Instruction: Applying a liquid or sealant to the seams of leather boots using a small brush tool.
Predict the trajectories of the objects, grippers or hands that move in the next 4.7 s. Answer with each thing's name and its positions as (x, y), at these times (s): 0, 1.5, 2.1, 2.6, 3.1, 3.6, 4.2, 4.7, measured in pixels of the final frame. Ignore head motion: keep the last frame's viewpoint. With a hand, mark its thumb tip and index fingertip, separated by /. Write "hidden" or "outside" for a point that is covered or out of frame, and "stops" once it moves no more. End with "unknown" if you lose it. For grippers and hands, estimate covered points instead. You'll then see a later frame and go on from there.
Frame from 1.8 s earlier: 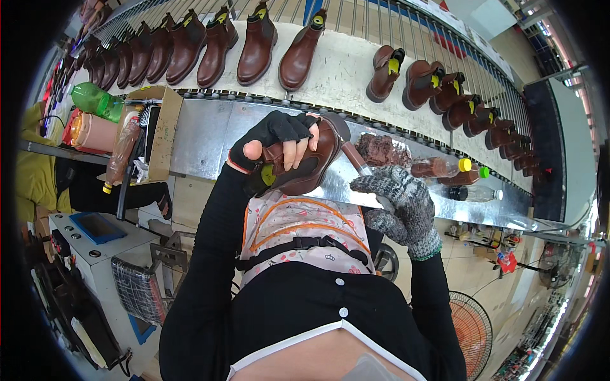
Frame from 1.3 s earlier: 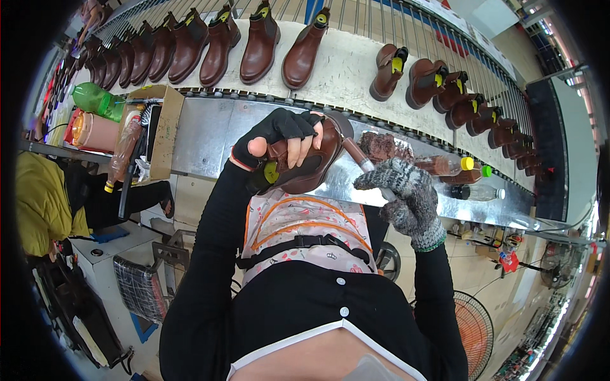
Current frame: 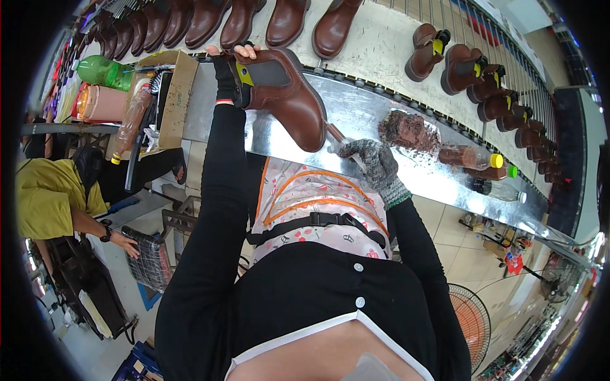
syringe applicator with brown sealant: (338, 136) (355, 131) (352, 154) (361, 174) (366, 186) (409, 161) (428, 140) (409, 64)
brown leather ankle boot: (284, 95) (312, 123) (316, 123) (317, 120) (317, 115) (292, 100) (276, 111) (343, 123)
left hand: (202, 51)/(240, 58) (287, 150)/(267, 133) (301, 160)/(288, 142) (310, 150)/(295, 139) (302, 139)/(294, 133) (254, 49)/(251, 47) (230, 103)/(230, 94) (307, 136)/(325, 121)
right hand: (355, 149)/(345, 152) (369, 138)/(352, 139) (390, 146)/(358, 160) (374, 202)/(365, 194) (386, 208)/(373, 196) (394, 175)/(415, 160) (410, 150)/(416, 134) (400, 90)/(386, 72)

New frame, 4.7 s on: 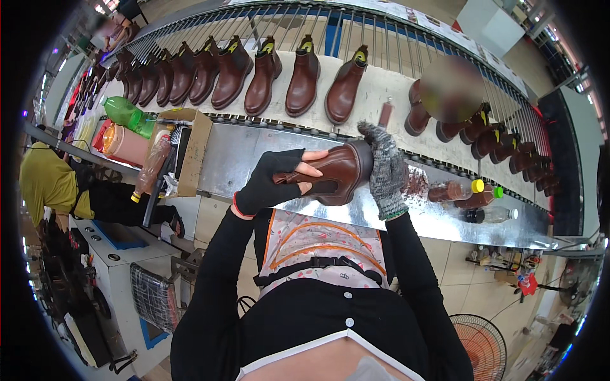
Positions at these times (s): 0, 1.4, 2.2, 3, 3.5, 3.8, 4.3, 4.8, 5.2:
syringe applicator with brown sealant: (384, 117) (388, 120) (382, 114) (396, 151) (393, 204) (386, 203) (381, 207) (385, 208) (391, 206)
brown leather ankle boot: (334, 173) (338, 165) (329, 165) (306, 149) (275, 161) (292, 150) (395, 84) (401, 102) (401, 102)
brown leather ankle boot: (345, 89) (345, 89) (345, 89) (345, 89) (345, 89) (345, 89) (345, 89) (358, 85) (341, 112)
left hand: (305, 186)/(318, 172) (324, 158)/(347, 147) (340, 164)/(351, 137) (291, 140)/(277, 119) (236, 192)/(231, 163) (274, 149)/(266, 136) (395, 90)/(380, 82) (365, 108)/(345, 82) (344, 132)/(335, 113)
right hand: (378, 140)/(367, 127) (369, 145)/(365, 133) (354, 140)/(356, 126) (366, 174)/(371, 158) (377, 213)/(393, 201) (371, 212)/(381, 201) (367, 216)/(377, 204) (371, 215)/(380, 203) (374, 216)/(381, 207)

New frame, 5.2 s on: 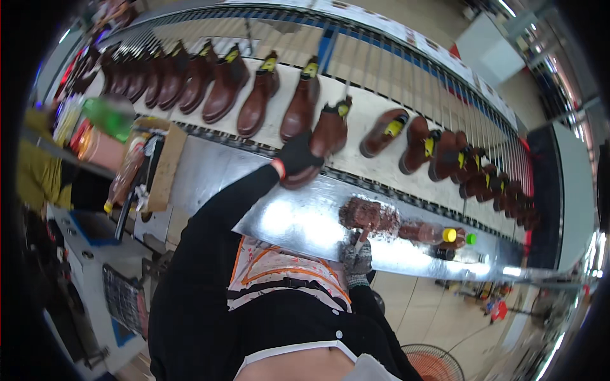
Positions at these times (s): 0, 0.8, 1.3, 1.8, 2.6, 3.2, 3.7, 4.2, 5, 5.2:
syringe applicator with brown sealant: (363, 237) (362, 242) (358, 249) (365, 237) (334, 213) (387, 243) (385, 238) (379, 252) (366, 232) (355, 230)
brown leather ankle boot: (322, 141) (274, 205) (268, 211) (281, 216) (287, 220) (279, 208) (281, 209) (276, 211) (285, 234) (293, 235)
left hand: (323, 162)/(316, 139) (285, 139)/(300, 142) (269, 136)/(283, 172) (247, 164)/(265, 205) (255, 173)/(270, 212) (227, 165)/(252, 203) (226, 166)/(249, 204) (227, 164)/(253, 201) (261, 204)/(275, 225) (269, 207)/(280, 228)
right hand: (345, 246)/(353, 237) (353, 250)/(367, 234) (350, 257)/(369, 242) (359, 253)/(360, 247) (340, 262)/(337, 235) (385, 260)/(396, 240) (384, 251)/(391, 240) (380, 262)/(388, 248) (374, 268)/(372, 248) (359, 267)/(361, 246)

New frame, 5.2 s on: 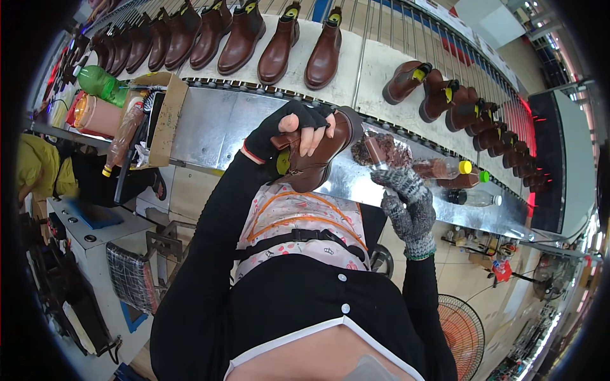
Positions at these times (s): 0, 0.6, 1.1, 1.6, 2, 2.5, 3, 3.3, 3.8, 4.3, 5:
syringe applicator with brown sealant: (376, 155) (365, 154) (345, 139) (318, 130) (312, 142) (315, 152) (326, 169) (337, 171) (350, 171) (359, 169) (353, 177)
brown leather ankle boot: (316, 150) (319, 152) (302, 139) (285, 129) (277, 126) (274, 128) (276, 126) (287, 125) (294, 124) (295, 134) (311, 159)
left hand: (290, 118)/(297, 153) (286, 121)/(297, 155) (259, 88)/(277, 131) (228, 78)/(251, 114) (218, 78)/(243, 109) (213, 80)/(237, 106) (213, 73)/(239, 92) (229, 61)/(257, 77) (264, 69)/(257, 65) (267, 98)/(243, 91) (295, 183)/(288, 156)
right hand: (384, 195)/(383, 173) (371, 207)/(369, 180) (360, 178)/(352, 165) (328, 164)/(323, 154) (327, 170)/(317, 162) (340, 170)/(325, 169) (349, 179)/(334, 183) (362, 173)/(340, 179) (396, 161)/(357, 169) (401, 164)/(364, 166) (382, 176)/(352, 182)

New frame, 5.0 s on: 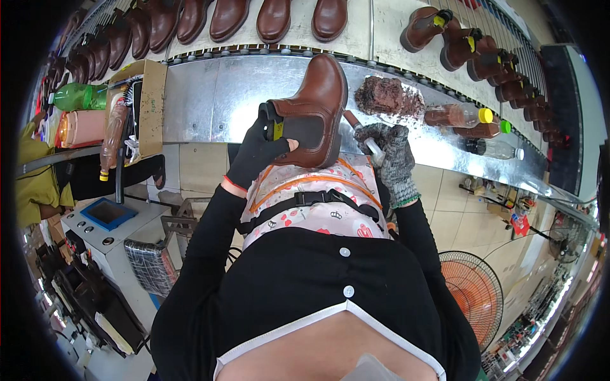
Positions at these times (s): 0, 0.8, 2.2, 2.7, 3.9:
syringe applicator with brown sealant: (360, 130) (381, 165) (385, 127) (383, 132) (370, 138)
brown leather ankle boot: (310, 114) (326, 109) (386, 12) (397, 18) (397, 18)
brown leather ankle boot: (329, 18) (329, 18) (329, 18) (335, 11) (279, 108)
left hand: (295, 143)/(285, 114) (319, 130)/(310, 108) (391, 16)/outside (348, 7)/outside (287, 35)/(300, 57)
right hand: (393, 128)/(360, 135) (390, 187)/(381, 181) (388, 133)/(377, 128) (368, 141)/(372, 135) (363, 152)/(377, 130)

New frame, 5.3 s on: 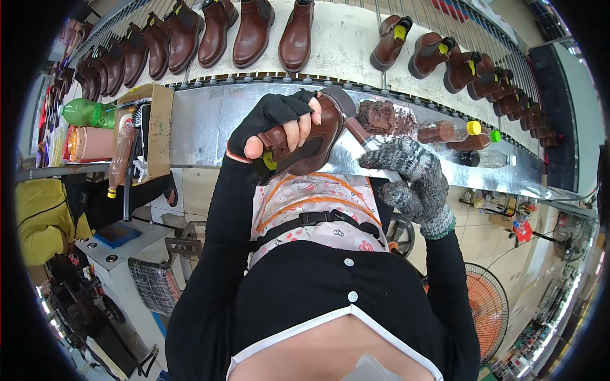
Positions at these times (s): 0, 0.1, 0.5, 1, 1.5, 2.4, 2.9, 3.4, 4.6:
syringe applicator with brown sealant: (362, 136) (361, 135) (359, 132) (321, 124) (318, 134) (333, 146) (354, 142) (355, 134) (353, 173)
brown leather ankle boot: (305, 136) (305, 136) (301, 132) (272, 113) (264, 107) (276, 106) (280, 109) (292, 126) (305, 136)
left hand: (236, 159)/(286, 147) (237, 161)/(287, 148) (231, 152)/(283, 143) (191, 103)/(243, 104) (190, 73)/(228, 78) (226, 58)/(239, 60) (237, 71)/(231, 69) (274, 128)/(244, 119) (304, 176)/(292, 156)
right hand: (373, 189)/(369, 159) (373, 188)/(369, 159) (392, 173)/(372, 159) (351, 150)/(335, 145) (341, 142)/(326, 149) (375, 134)/(342, 148) (396, 132)/(358, 140) (387, 125)/(354, 135) (374, 180)/(359, 180)

